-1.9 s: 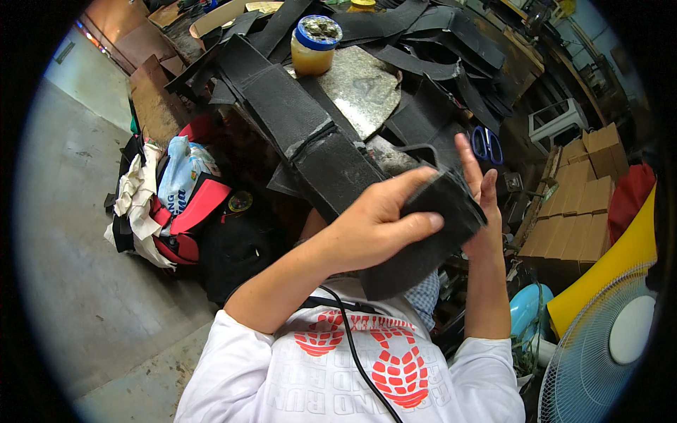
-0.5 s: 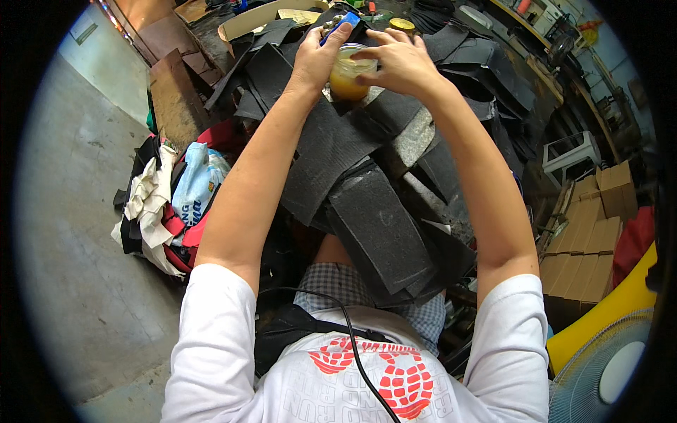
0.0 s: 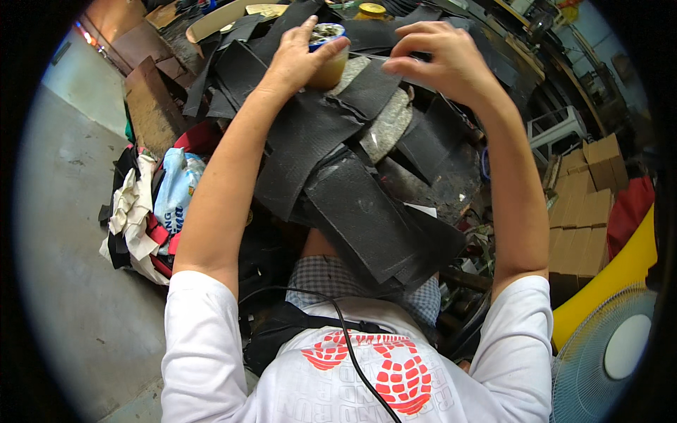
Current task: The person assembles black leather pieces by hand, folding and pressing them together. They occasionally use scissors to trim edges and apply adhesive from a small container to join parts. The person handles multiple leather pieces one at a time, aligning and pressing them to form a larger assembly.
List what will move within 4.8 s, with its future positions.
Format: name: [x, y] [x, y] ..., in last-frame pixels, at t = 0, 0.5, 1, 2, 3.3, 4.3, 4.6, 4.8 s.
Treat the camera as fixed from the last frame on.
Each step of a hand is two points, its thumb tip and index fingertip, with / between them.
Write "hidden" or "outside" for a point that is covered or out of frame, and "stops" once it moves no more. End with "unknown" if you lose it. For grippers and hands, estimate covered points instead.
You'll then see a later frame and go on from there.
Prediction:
blue-handled scissors: [486, 164] [486, 164] [486, 164] [486, 164] [486, 164] [493, 198] [475, 286] [473, 288]
black leather piece with red thread: [434, 137] [436, 136] [485, 133] [450, 229] [446, 244] [410, 202] [418, 193] [429, 198]
left hand: [341, 44]/[308, 16] [346, 74]/[324, 39] [444, 165]/[428, 121] [449, 238]/[453, 216] [441, 259]/[429, 260] [401, 189]/[397, 159] [408, 180]/[401, 151] [421, 194]/[415, 164]
right hand: [392, 72]/[400, 54] [455, 125]/[488, 89] [500, 137]/[542, 107] [462, 239]/[496, 185] [461, 254]/[501, 200] [486, 209]/[508, 168] [492, 320]/[478, 250] [497, 324]/[469, 252]

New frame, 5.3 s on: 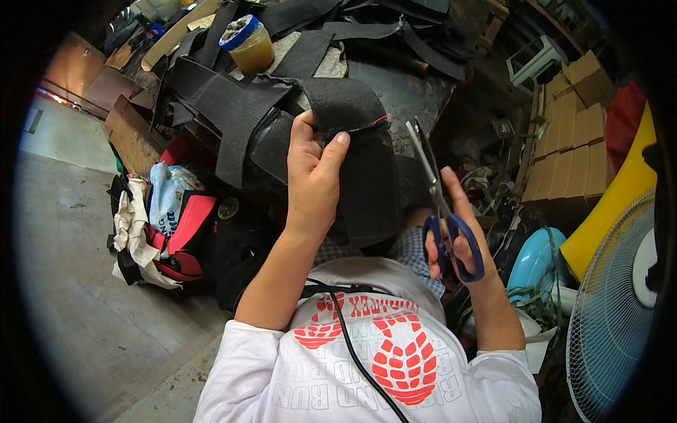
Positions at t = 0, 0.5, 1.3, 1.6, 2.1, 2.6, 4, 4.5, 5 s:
blue-handled scissors: [442, 209] [432, 202] [411, 127] [402, 104] stops
seamed black leather piece: [263, 95] [263, 95] [263, 95] [263, 95] [294, 55] [188, 60] [256, 91] stops
black leather piece with red thread: [362, 135] [364, 142] [384, 136] [396, 127] [198, 162] [255, 142] [284, 150] stops
seamed black leather piece: [401, 29] [401, 29] [401, 29] [401, 29] [401, 29] [401, 29] [366, 92] [390, 149] [389, 152]
left hand: [346, 134]/[336, 107] [351, 141]/[343, 114] [373, 169]/[376, 141] [262, 110]/[238, 85] [230, 95]/[225, 79] [168, 47]/[175, 30] [364, 120]/[366, 118] [379, 166]/[383, 143] [375, 166]/[377, 144]
right hand: [460, 242]/[445, 173] [444, 219]/[441, 165] [416, 136]/[440, 73] [445, 122]/[479, 35] [270, 127]/[285, 18] [278, 125]/[306, 50] [390, 98]/[400, 20] [407, 163]/[435, 94] [393, 167]/[420, 100]

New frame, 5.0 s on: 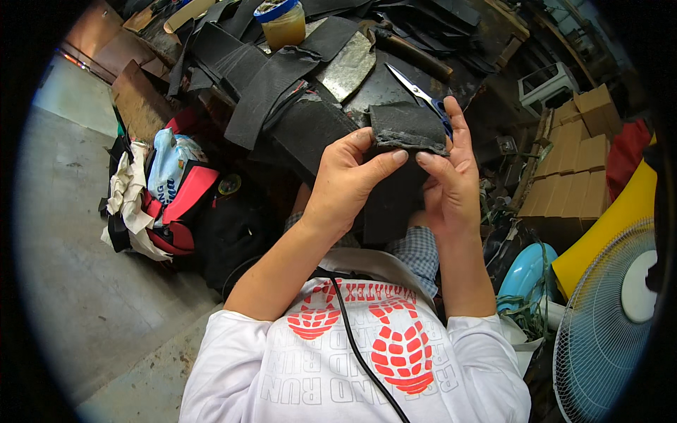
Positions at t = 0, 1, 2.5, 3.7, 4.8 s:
seamed black leather piece: [404, 148] [399, 158] [410, 158] [412, 180] [299, 116]
left hand: [402, 154]/[405, 134] [412, 166]/[398, 162] [412, 165]/[415, 156] [422, 204]/[407, 200] [283, 96]/[280, 80]
right hand: [418, 158]/[447, 101] [422, 158]/[449, 108] [426, 175]/[454, 118] [477, 162]/[568, 121] [320, 126]/[312, 74]

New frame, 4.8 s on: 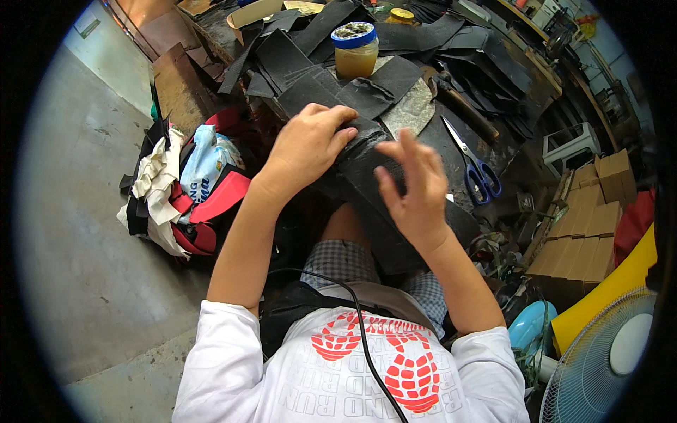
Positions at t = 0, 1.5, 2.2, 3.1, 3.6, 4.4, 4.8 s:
seamed black leather piece: [365, 95] [443, 198] [444, 212] [439, 212] [444, 219] [365, 152] [364, 139]
left hand: [351, 131]/[350, 114] [432, 174]/[400, 112] [441, 198]/[417, 137] [424, 192]/[413, 151] [423, 202]/[424, 162] [286, 99]/[251, 66] [378, 125]/[362, 89]
right hand: [383, 170]/[396, 124] [456, 186]/[500, 134] [450, 197]/[484, 147] [452, 207]/[486, 149] [472, 214]/[503, 157] [403, 202]/[431, 138] [429, 143]/[461, 90]

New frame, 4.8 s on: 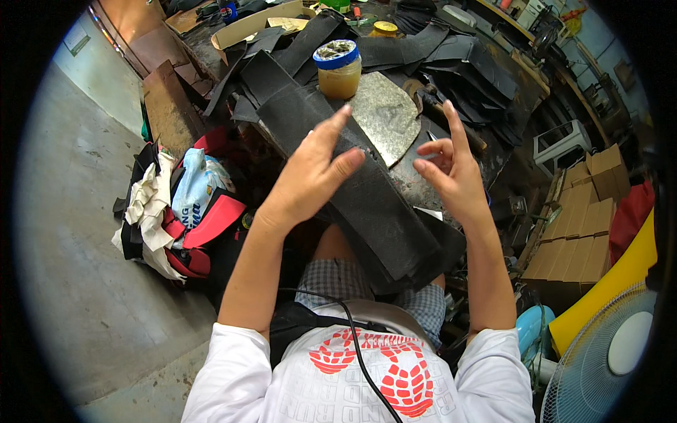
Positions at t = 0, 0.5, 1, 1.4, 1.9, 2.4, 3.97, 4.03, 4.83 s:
jar of yellow adhesive: [340, 79] [344, 78] [348, 83] [350, 86] [348, 84] [349, 85] [378, 90] stops
blue jar lid: [336, 54] [329, 40] [349, 52] [351, 59] [345, 59] [340, 59] [381, 64] stops
seamed black leather piece: hidden hidden hidden hidden hidden hidden [352, 39] [353, 45] [415, 156]
left hand: [361, 152]/[346, 112] [328, 31]/[316, 33] [357, 56]/[351, 35] [342, 93]/[347, 43] [340, 83]/[331, 44] [347, 90]/[331, 48] [341, 1]/outside [352, 1]/outside [420, 215]/[420, 209]
right hand: [414, 163]/[446, 106] [354, 78]/[349, 54] [374, 72]/[378, 48] [362, 68]/[373, 29] [360, 72]/[350, 56] [361, 66]/[349, 59] [440, 90]/[494, 47] [452, 91]/[499, 51] [432, 163]/[455, 117]

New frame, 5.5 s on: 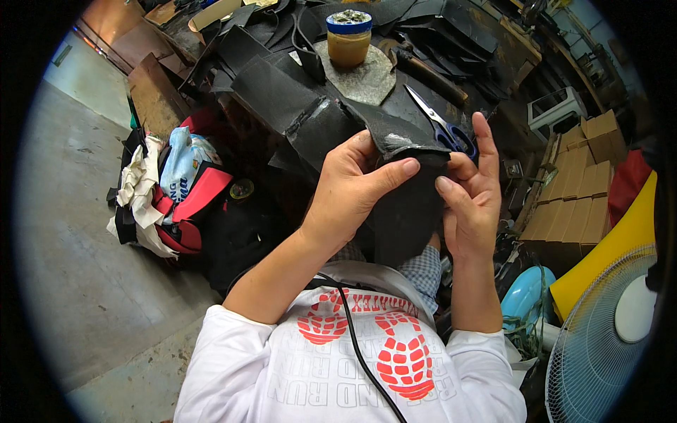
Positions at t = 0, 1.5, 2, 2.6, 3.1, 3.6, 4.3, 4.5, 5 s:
seamed black leather piece: [407, 180] [394, 179] [286, 127] [332, 137] [330, 113] stops
seamed black leather piece: [308, 44] [308, 44] [308, 44] [308, 44] [343, 51] [414, 130] [418, 142] [421, 145] [421, 147]
left hand: [415, 167]/[410, 140] [397, 202]/[396, 194] [281, 133]/[229, 111] [361, 145]/[341, 101] [345, 126]/[317, 81] [406, 115]/[394, 105] [418, 149]/[414, 127] [417, 154]/[411, 149] [398, 145]/[407, 142]
right hand: [437, 179]/[474, 117] [422, 202]/[455, 141] [361, 161]/[381, 83] [356, 91]/[366, 28] [367, 54]/outside [437, 147]/[472, 99] [435, 151]/[474, 94] [435, 151]/[475, 97] [444, 152]/[477, 99]

